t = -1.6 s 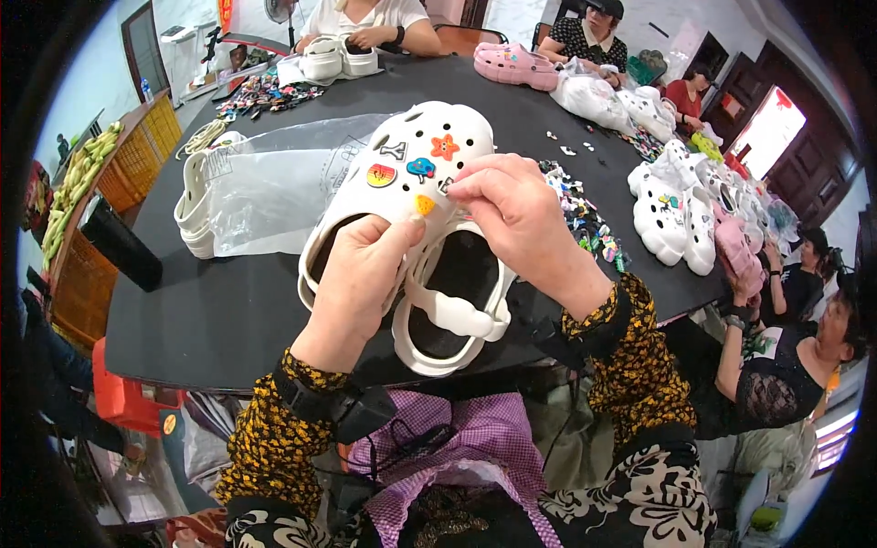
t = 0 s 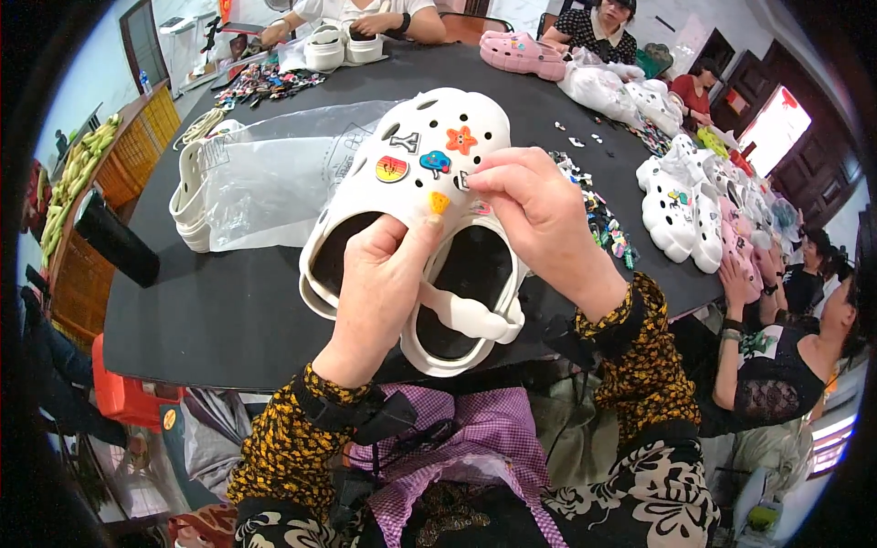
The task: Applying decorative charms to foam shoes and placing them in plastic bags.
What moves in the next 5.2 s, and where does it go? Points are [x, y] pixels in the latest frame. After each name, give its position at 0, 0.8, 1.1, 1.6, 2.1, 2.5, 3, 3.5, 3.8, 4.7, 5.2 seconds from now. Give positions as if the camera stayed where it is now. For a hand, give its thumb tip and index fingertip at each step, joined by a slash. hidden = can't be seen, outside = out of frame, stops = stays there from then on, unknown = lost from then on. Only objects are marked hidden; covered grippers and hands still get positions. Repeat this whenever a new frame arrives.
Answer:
small grey letter charm: [465, 179] [459, 186] [459, 190] [455, 191] [449, 188] [454, 178] [455, 176] [451, 182] [450, 183] [453, 181] [442, 170]
left hand: [431, 217]/[442, 215] [431, 229]/[434, 245] [435, 232]/[428, 251] [439, 233]/[430, 258] [439, 231]/[433, 242] [437, 211]/[434, 237] [432, 220]/[431, 228] [433, 217]/[428, 238] [434, 215]/[429, 236] [434, 217]/[434, 227] [428, 222]/[430, 198]
right hand: [490, 196]/[480, 187] [495, 225]/[469, 191] [496, 232]/[464, 195] [492, 231]/[460, 195] [482, 223]/[454, 190] [491, 219]/[470, 186] [491, 217]/[467, 200] [488, 224]/[479, 222] [492, 219]/[459, 185] [498, 219]/[477, 214] [518, 238]/[511, 233]

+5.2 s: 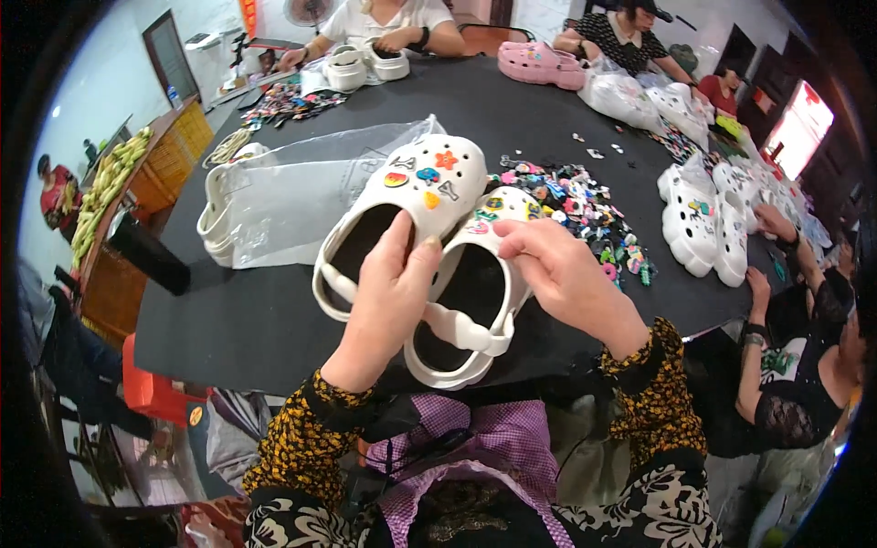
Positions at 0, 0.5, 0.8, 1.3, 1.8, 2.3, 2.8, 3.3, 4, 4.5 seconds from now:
white foam clog with orange star charm: [397, 219] [390, 235] [390, 235] [382, 235] [421, 213] [525, 220] [612, 218] stops
white foam clog with yellow and blue charms: [474, 285] [465, 287] [458, 288] [458, 285] [504, 283] [577, 291] [635, 275] stops
small grey letter charm: [448, 190] [432, 185] [432, 185] [429, 186] hidden hidden hidden hidden hidden [625, 198]
clear plastic bag: [304, 196] [304, 196] [304, 196] [304, 196] [304, 196] [304, 196] [390, 177] [591, 221] [555, 183] [489, 305]
left hand: [431, 243]/[435, 220] [329, 294]/[327, 259] [298, 324]/[300, 302] [302, 346]/[304, 331] [299, 345]/[303, 330] [297, 287]/[292, 230] [263, 185]/[275, 160] [531, 219]/[549, 186] [499, 333]/[506, 263] [421, 316]/[416, 272]
right hand: [520, 257]/[512, 252] [496, 265]/[489, 243] [478, 268]/[445, 232] [441, 241]/[418, 229] [490, 219]/[492, 210] [573, 245]/[563, 233] [594, 246]/[596, 198] [561, 273]/[620, 141] [578, 245]/[569, 208] [543, 325]/[504, 276]

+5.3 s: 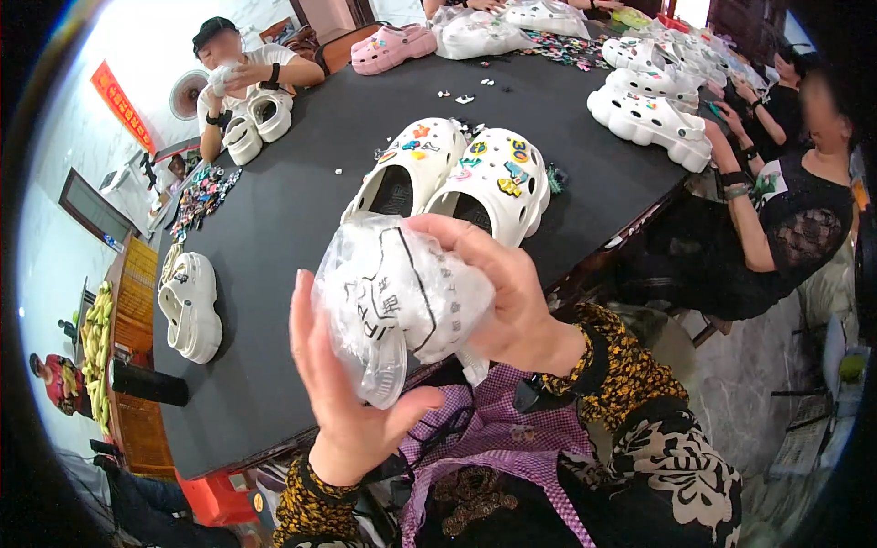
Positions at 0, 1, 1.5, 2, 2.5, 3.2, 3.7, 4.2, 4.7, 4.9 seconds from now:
white foam clog with yellow and blue charms: [486, 205] [486, 205] [484, 224] [477, 222] [483, 213] [485, 213] [487, 211] [483, 213] [483, 222] [467, 232]
clear plastic bag: [397, 299] [444, 220] [465, 220] [444, 231] [463, 230] [467, 196] [459, 215] [466, 200] [478, 223] [459, 223]
left hand: [445, 392]/[319, 296] [414, 233]/[418, 222] [445, 244]/[443, 241] [429, 247]/[434, 217] [459, 317]/[456, 240] [521, 282]/[494, 224] [472, 296]/[474, 232] [511, 297]/[495, 227] [482, 290]/[485, 227] [347, 217]/[348, 197]
right hand: [412, 318]/[406, 223] [481, 245]/[477, 196] [479, 259]/[481, 232] [464, 260]/[458, 223] [500, 228]/[497, 204] [513, 232]/[501, 212] [512, 236]/[499, 215] [508, 231]/[499, 210] [520, 237]/[512, 212] [490, 301]/[487, 262]

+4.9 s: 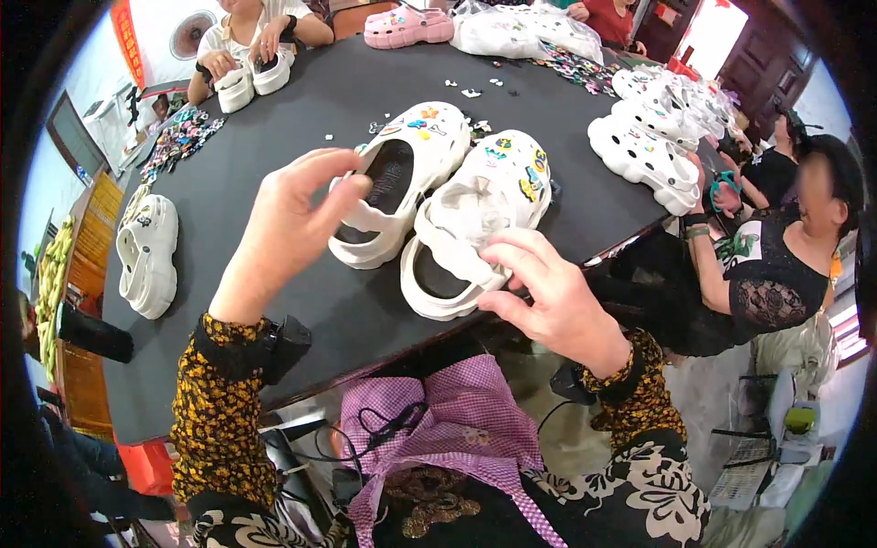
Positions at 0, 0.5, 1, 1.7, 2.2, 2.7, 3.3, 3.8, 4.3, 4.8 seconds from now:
white foam clog with orange star charm: [395, 181] [395, 181] [395, 181] [399, 184] [406, 181] [407, 178] [528, 139] [560, 93] [511, 122] [511, 122]
white foam clog with yellow and blue charms: [476, 223] [489, 196] [500, 199] [503, 207] [508, 210] [501, 208] [619, 244] [629, 180] [582, 145] [582, 145]
clear plastic bag: [470, 212] [480, 166] [472, 162] hidden hidden hidden hidden hidden hidden hidden
left hand: [354, 182]/[356, 162] [298, 208]/[304, 203] [293, 212]/[309, 221] [298, 214]/[312, 224] [296, 222]/[310, 228] [295, 222]/[307, 229] [294, 229]/[309, 237] [287, 234]/[302, 241] [289, 241]/[303, 247] [283, 226]/[296, 231]
right hand: [488, 296]/[491, 257] [515, 204]/[513, 181] [506, 208]/[509, 178] [443, 222]/[428, 177] [458, 219]/[452, 188] [444, 211]/[449, 200] [603, 163]/[598, 146] [616, 112]/[619, 91] [569, 175]/[559, 143] [537, 422]/[532, 413]

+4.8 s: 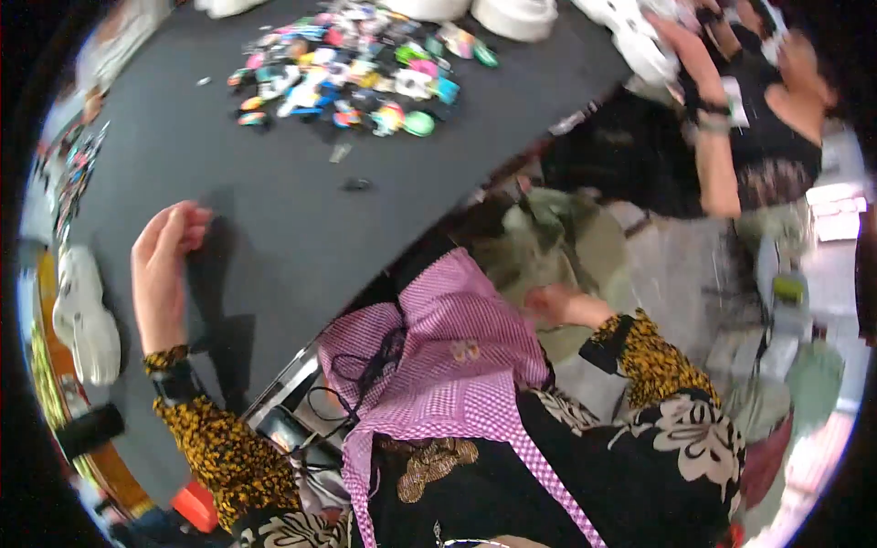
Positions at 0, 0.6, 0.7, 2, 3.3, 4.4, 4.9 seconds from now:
green woven sack: [548, 253] [548, 253] [548, 253] [548, 253] [581, 276] [532, 280] [540, 290]
left hand: [176, 210]/[194, 206] [164, 218]/[179, 212] [163, 218]/[178, 212] [133, 243]/[143, 235] [488, 292]/[509, 263] [477, 318]/[493, 301] [492, 326]/[498, 306]
right hand: [532, 318]/[523, 308] [536, 387]/[537, 371] [536, 386]/[537, 371] [514, 286]/[520, 289] [515, 295]/[502, 274] [617, 233]/[616, 218] [573, 354]/[570, 360]

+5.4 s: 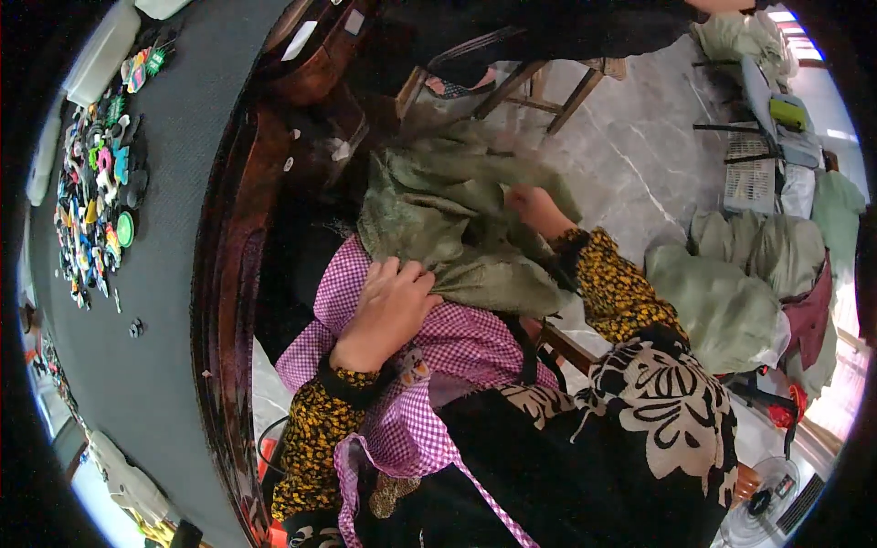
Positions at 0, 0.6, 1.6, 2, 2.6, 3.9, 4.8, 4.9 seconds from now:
green woven sack: [463, 219] [462, 210] [496, 182] [458, 198] [456, 196] [506, 164] [483, 158] [479, 164]
left hand: [437, 299]/[429, 285] [432, 268]/[416, 243] [370, 229]/[379, 211] [367, 244]/[377, 227] [387, 272]/[389, 235] [388, 227]/[396, 225] [392, 220]/[401, 208] [390, 226]/[397, 214]
right hand: [512, 211]/[509, 207] [451, 198]/[445, 189] [474, 226]/[470, 215] [460, 211]/[455, 202] [448, 214]/[447, 209] unknown

